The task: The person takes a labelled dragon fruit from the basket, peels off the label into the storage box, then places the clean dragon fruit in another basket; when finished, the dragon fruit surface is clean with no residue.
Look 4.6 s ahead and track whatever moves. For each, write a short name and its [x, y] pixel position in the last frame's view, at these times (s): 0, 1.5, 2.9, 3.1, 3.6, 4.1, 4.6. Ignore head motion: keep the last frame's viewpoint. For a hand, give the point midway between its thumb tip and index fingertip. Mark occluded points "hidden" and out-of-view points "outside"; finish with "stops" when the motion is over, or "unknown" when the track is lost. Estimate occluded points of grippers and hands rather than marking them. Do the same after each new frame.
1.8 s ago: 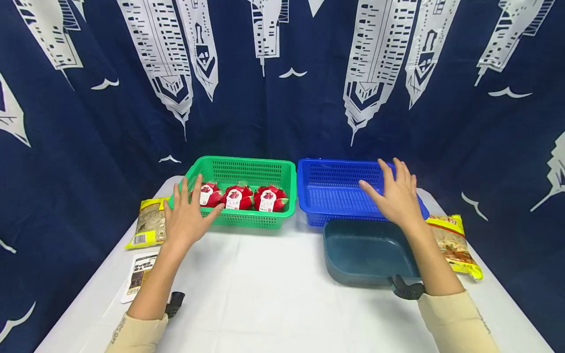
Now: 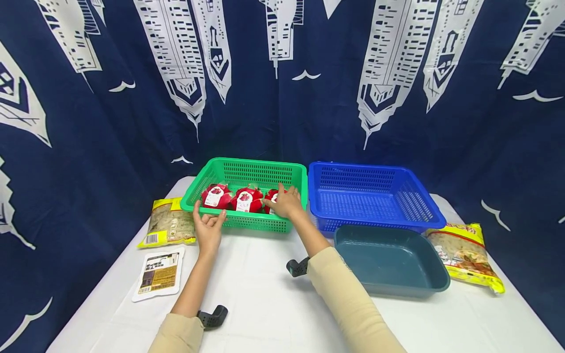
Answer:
red dragon fruit with green scales: [275, 201] [274, 199] [285, 261] [285, 289] [287, 301] [285, 301] [286, 290]
white fruit label sticker: [274, 203] [274, 203] [303, 265] [305, 288] [307, 298] [309, 308] [313, 295]
right hand: [278, 191] [277, 188] [290, 245] [289, 264] [288, 273] [296, 279] [299, 284]

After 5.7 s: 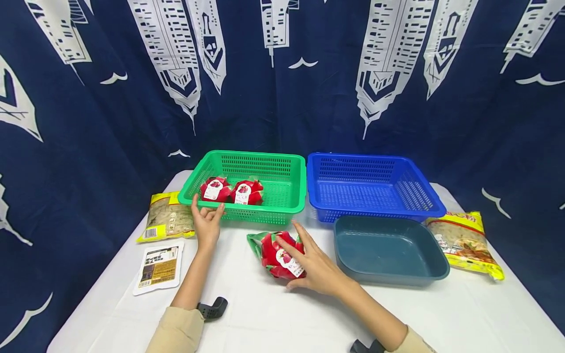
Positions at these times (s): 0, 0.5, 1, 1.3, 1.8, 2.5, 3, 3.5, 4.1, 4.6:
white fruit label sticker: [289, 262] [294, 257] [292, 253] [292, 253] [292, 252] [293, 253] [323, 232] [374, 251] [360, 253] [359, 251]
left hand: [215, 199] [212, 199] [283, 234] [289, 246] stops
right hand: [288, 263] [300, 252] [299, 250] [301, 249] [307, 248] [312, 250] [346, 231] [384, 239] [365, 243] [363, 246]

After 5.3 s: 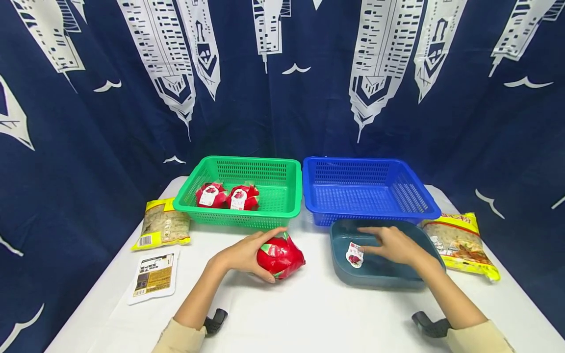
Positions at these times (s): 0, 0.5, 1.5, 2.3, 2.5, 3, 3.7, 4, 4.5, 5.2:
red dragon fruit with green scales: [280, 256] [278, 262] [336, 151] [345, 186] [354, 187] [371, 189] [392, 192] [386, 192] stops
left hand: [287, 253] [280, 256] [338, 155] [348, 183] unknown
right hand: [364, 238] [417, 185] [425, 202] [424, 203] [426, 204] [426, 204] [426, 204] [427, 204] [422, 202] [296, 157]

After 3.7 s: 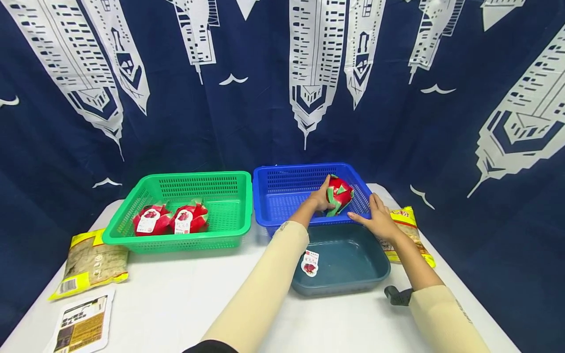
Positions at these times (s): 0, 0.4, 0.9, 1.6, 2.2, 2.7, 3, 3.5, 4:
red dragon fruit with green scales: [189, 220] [189, 220] [189, 220] [189, 220] [184, 216] [188, 215] [193, 191] [214, 270] [227, 303]
white fruit label sticker: [183, 222] [183, 222] [183, 222] [183, 222] [179, 219] [183, 219] [190, 201] [223, 287] [235, 313]
left hand: [338, 191] [334, 189] [285, 174] [127, 221] [142, 228] stops
right hand: [367, 204] [368, 203] [364, 202] [238, 169] [187, 206] [190, 203] [195, 185] [213, 263] [225, 293]

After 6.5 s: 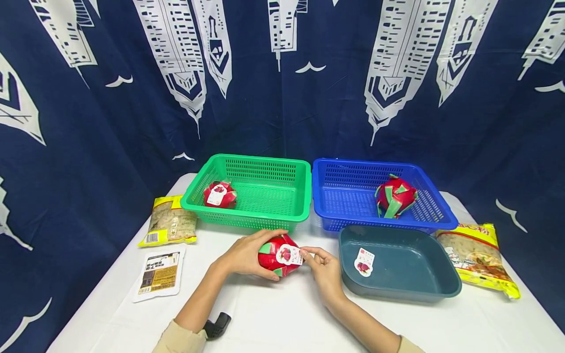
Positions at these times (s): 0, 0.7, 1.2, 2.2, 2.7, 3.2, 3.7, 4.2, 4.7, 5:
red dragon fruit with green scales: [279, 255] [282, 256] [281, 256] [281, 255] [281, 254] [275, 258] [288, 247] [345, 158] [350, 193] [350, 194]
white fruit label sticker: [290, 255] [330, 251] [387, 266] [382, 264] stops
left hand: [289, 255] [291, 257] [290, 256] [290, 255] [290, 254] [279, 256] [292, 242] [349, 159] [359, 188] [353, 190]
right hand: [307, 250] [348, 243] [393, 251] [384, 262] [390, 268] [408, 234] [438, 204] [438, 208] unknown

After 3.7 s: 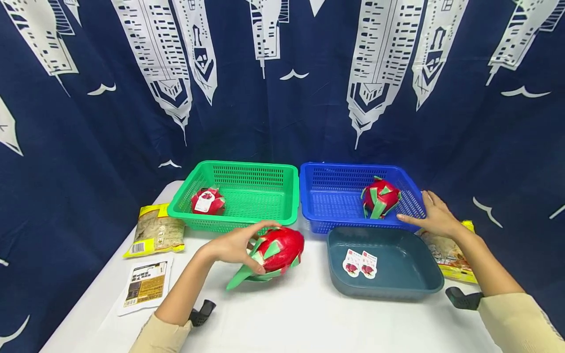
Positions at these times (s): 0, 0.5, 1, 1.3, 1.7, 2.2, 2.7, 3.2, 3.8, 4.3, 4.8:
red dragon fruit with green scales: [276, 250] [330, 160] [337, 196] [337, 196] [338, 194] [333, 195] stops
red dragon fruit with green scales: [207, 202] [207, 202] [207, 202] [207, 202] [207, 202] [207, 202] [207, 202] [203, 201] [217, 201] [240, 202] [255, 180]
white fruit label sticker: [204, 202] [204, 202] [204, 202] [204, 202] [204, 202] [204, 202] [204, 202] [201, 201] [217, 200] [242, 200] [262, 183]
left hand: [280, 245] [334, 162] [345, 190] [340, 192] [341, 185] [251, 180] [198, 211] [202, 212] stops

